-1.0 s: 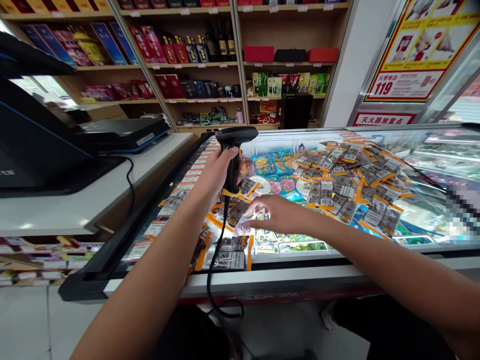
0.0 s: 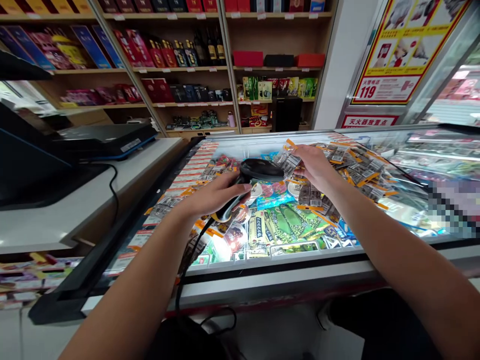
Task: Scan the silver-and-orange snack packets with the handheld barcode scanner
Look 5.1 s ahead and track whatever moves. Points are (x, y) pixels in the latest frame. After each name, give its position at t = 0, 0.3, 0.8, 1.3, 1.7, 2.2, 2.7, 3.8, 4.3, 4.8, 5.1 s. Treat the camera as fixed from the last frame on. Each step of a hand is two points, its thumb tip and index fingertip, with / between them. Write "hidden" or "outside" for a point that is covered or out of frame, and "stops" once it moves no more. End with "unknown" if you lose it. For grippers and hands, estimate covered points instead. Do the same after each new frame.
black handheld barcode scanner: (253, 177) (256, 180) (255, 180) (248, 168) (224, 154) (223, 157) (227, 159) (250, 167) (247, 163) (217, 151) (217, 153)
silver-and-orange snack packet: (223, 220) (223, 220) (223, 220) (223, 220) (223, 220) (227, 222) (236, 220) (279, 164) (282, 160) (289, 170) hidden
left hand: (252, 188)/(246, 193) (256, 191)/(250, 197) (256, 192)/(249, 199) (249, 180)/(243, 187) (229, 157)/(230, 166) (227, 154)/(232, 170) (232, 160)/(233, 172) (249, 185)/(246, 186) (248, 181)/(242, 184) (222, 157)/(221, 161) (224, 159)/(222, 162)
right hand: (289, 151)/(290, 153) (293, 149)/(294, 150) (297, 147)/(298, 149) unknown

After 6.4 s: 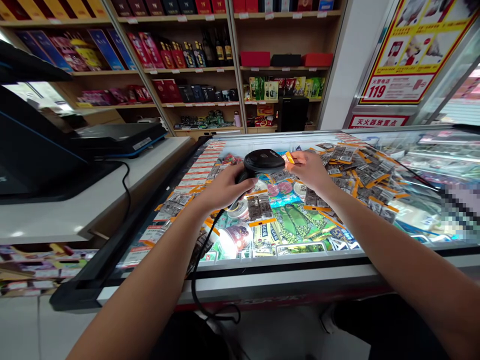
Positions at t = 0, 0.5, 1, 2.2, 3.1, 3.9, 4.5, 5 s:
black handheld barcode scanner: (259, 165) (262, 169) (265, 171) (260, 169) (223, 146) (191, 141) (244, 163) (225, 150)
silver-and-orange snack packet: (259, 208) (259, 208) (259, 208) (293, 163) hidden hidden hidden hidden
silver-and-orange snack packet: hidden hidden hidden hidden hidden (230, 204) (278, 159) hidden
left hand: (259, 181)/(252, 188) (258, 187)/(256, 186) (260, 189)/(258, 187) (259, 183)/(254, 188) (229, 153)/(228, 158) (192, 139)/(201, 156) (247, 171)/(243, 181) (231, 155)/(229, 162)

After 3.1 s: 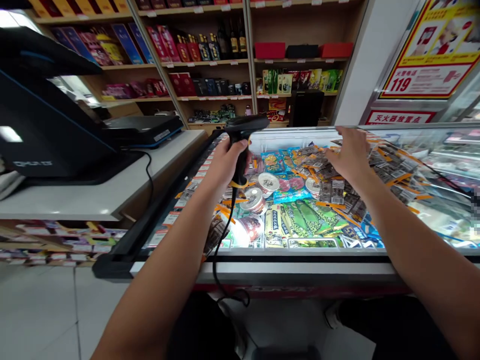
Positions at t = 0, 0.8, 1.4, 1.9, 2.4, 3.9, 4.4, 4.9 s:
black handheld barcode scanner: (243, 137) (214, 131) (263, 154) (244, 141) (208, 138) (251, 148) (212, 133) (215, 136)
silver-and-orange snack packet: hidden (245, 194) (294, 153) hidden hidden hidden hidden hidden
silver-and-orange snack packet: hidden hidden hidden hidden (234, 194) (327, 139) hidden hidden
left hand: (249, 143)/(247, 149) (216, 128)/(222, 146) (266, 162)/(261, 172) (250, 146)/(247, 153) (215, 134)/(217, 143) (256, 156)/(252, 164) (216, 132)/(220, 141) (221, 135)/(223, 143)
right hand: (323, 151)/(330, 133) (243, 190)/(249, 173) (296, 150)/(302, 147) (314, 151)/(326, 137) (226, 203)/(232, 184) (331, 127)/(337, 120) (240, 188)/(238, 177) (245, 192)/(253, 187)

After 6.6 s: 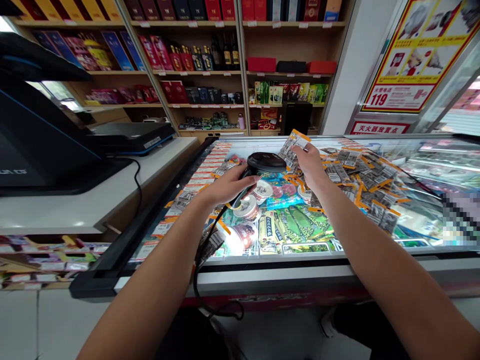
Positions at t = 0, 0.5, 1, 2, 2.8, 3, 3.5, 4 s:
black handheld barcode scanner: (259, 168) (235, 149) (203, 146) (239, 154) (247, 156) (247, 157) (231, 148) (186, 139)
silver-and-orange snack packet: (294, 148) (327, 155) hidden hidden hidden hidden hidden hidden
silver-and-orange snack packet: hidden hidden (231, 185) (272, 162) (281, 153) (281, 153) (313, 147) hidden
left hand: (260, 179)/(252, 186) (240, 154)/(237, 159) (207, 143)/(210, 152) (245, 158)/(242, 165) (252, 163)/(248, 172) (251, 163)/(248, 171) (237, 151)/(235, 158) (189, 136)/(194, 147)
right hand: (292, 146)/(293, 147) (323, 155)/(343, 134) (231, 188)/(232, 173) (270, 166)/(276, 161) (277, 158)/(284, 156) (277, 158)/(286, 157) (311, 146)/(323, 135) (242, 170)/(249, 163)

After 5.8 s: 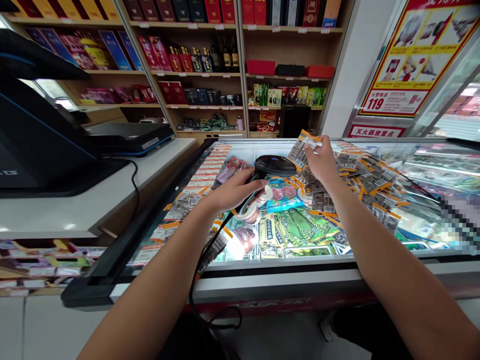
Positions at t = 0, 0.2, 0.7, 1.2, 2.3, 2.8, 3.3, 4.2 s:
black handheld barcode scanner: (267, 172) (262, 167) (193, 142) (216, 149) (251, 161) (212, 143) (196, 146) (264, 174)
silver-and-orange snack packet: hidden hidden hidden (243, 183) (288, 159) hidden hidden hidden
left hand: (268, 183)/(261, 190) (265, 176)/(259, 183) (195, 138)/(201, 150) (222, 151)/(222, 158) (252, 170)/(248, 175) (216, 142)/(216, 152) (201, 142)/(204, 153) (267, 181)/(261, 188)
right hand: (306, 145)/(312, 141) (311, 146)/(318, 140) (238, 188)/(239, 176) (240, 189)/(247, 173) (289, 159)/(296, 149) (324, 152)/(335, 141) unknown

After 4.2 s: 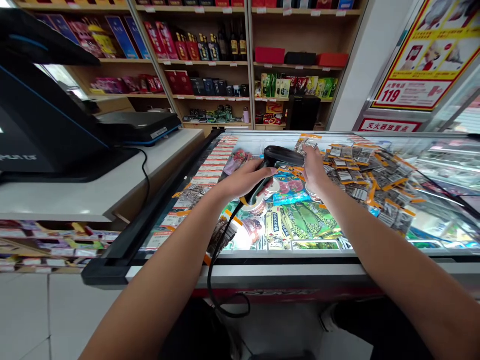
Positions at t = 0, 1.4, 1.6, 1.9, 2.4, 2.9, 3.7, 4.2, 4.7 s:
black handheld barcode scanner: (276, 163) (187, 120) (178, 122) (190, 124) (256, 146) (269, 155) (268, 153) (260, 144) (242, 135)
silver-and-orange snack packet: hidden hidden hidden (217, 193) (287, 160) (296, 158) (298, 157) (312, 138) hidden
left hand: (278, 171)/(271, 178) (190, 110)/(206, 132) (176, 111)/(195, 131) (190, 122)/(200, 135) (259, 155)/(254, 165) (272, 165)/(264, 175) (269, 164)/(262, 175) (263, 154)/(258, 161) (247, 140)/(245, 146)
right hand: (303, 147)/(300, 143) (236, 184)/(235, 178) unknown

